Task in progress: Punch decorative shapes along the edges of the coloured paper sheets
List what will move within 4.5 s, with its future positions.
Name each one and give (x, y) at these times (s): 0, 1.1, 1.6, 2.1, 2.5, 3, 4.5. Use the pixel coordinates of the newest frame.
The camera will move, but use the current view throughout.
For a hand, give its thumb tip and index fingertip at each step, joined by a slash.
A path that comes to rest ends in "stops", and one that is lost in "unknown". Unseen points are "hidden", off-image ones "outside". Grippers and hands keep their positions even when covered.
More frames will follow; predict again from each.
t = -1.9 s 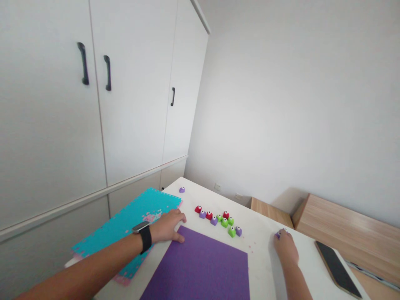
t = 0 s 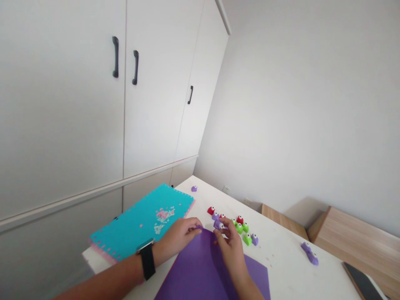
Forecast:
purple paper sheet: (203, 271) (202, 271) (199, 273) (196, 277) stops
purple craft punch: (219, 225) (219, 224) (212, 228) (209, 233) (208, 234) (207, 232) (211, 230)
right hand: (216, 230)/(218, 220) (217, 229)/(220, 217) (212, 239)/(212, 221) (209, 245)/(207, 226) (207, 243)/(207, 230) (208, 243)/(208, 228) (209, 241)/(210, 227)

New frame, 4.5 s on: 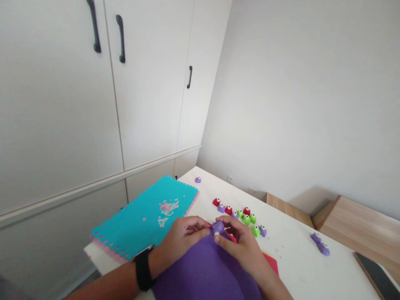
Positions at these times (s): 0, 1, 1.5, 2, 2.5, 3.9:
purple craft punch: (218, 227) (217, 227) (219, 228) (217, 227) (236, 213) (234, 225)
right hand: (217, 238)/(216, 222) (216, 237)/(215, 226) (215, 233)/(215, 230) (215, 233)/(215, 224) (243, 209)/(238, 206) (234, 224)/(233, 226)

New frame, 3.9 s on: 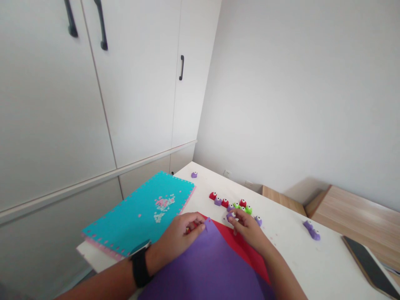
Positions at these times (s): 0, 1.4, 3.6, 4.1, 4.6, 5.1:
purple paper sheet: (201, 267) (217, 266) (214, 258) (214, 258) (209, 259) (207, 257)
purple craft punch: (230, 217) (240, 216) hidden hidden hidden hidden
purple craft punch: (315, 235) hidden hidden (220, 196) (223, 209) (220, 210)
left hand: (206, 225)/(206, 228) (208, 231)/(207, 233) (195, 185)/(198, 182) (215, 201)/(216, 193) (206, 238)/(203, 217) (205, 243)/(203, 235)
right hand: (230, 216)/(229, 218) (305, 228)/(308, 221) (238, 236)/(237, 226) (230, 203)/(227, 201) (218, 203)/(216, 205) (215, 211)/(215, 209)

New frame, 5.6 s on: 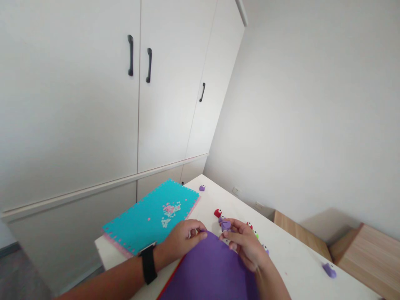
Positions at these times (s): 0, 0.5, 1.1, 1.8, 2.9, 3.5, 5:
purple paper sheet: (209, 271) (204, 275) (200, 277) (199, 282) stops
purple craft punch: (226, 225) (215, 231) (216, 231) (215, 237) (212, 238) (212, 237) (223, 220)
right hand: (224, 233)/(223, 223) (214, 240)/(213, 228) (215, 240)/(214, 224) (212, 247)/(212, 229) (211, 249)/(209, 236) (211, 246)/(209, 236) (225, 221)/(223, 215)

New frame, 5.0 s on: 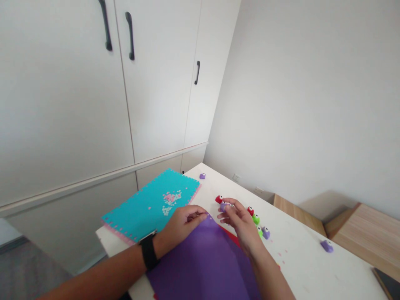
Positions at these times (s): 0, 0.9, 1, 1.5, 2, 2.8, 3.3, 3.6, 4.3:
purple paper sheet: (201, 265) (202, 270) (201, 269) (216, 269) (214, 268) (198, 269) (196, 271) (195, 271) (196, 274)
purple craft punch: (224, 207) (229, 213) (229, 213) (229, 213) (229, 213) hidden hidden hidden hidden
purple craft punch: (327, 246) (327, 246) (327, 246) (325, 244) (324, 242) (215, 225) (212, 226) (209, 225) (212, 231)
left hand: (207, 215)/(209, 218) (203, 226)/(205, 222) (204, 225)/(205, 222) (207, 223)/(209, 218) (207, 226)/(207, 223) (209, 224)/(210, 224) stops
right hand: (227, 208)/(224, 202) (231, 213)/(230, 207) (240, 208)/(239, 203) (320, 230)/(320, 222) (322, 240)/(323, 236) (224, 231)/(217, 222) (224, 232)/(216, 224) (220, 232)/(214, 224) (218, 238)/(214, 228)

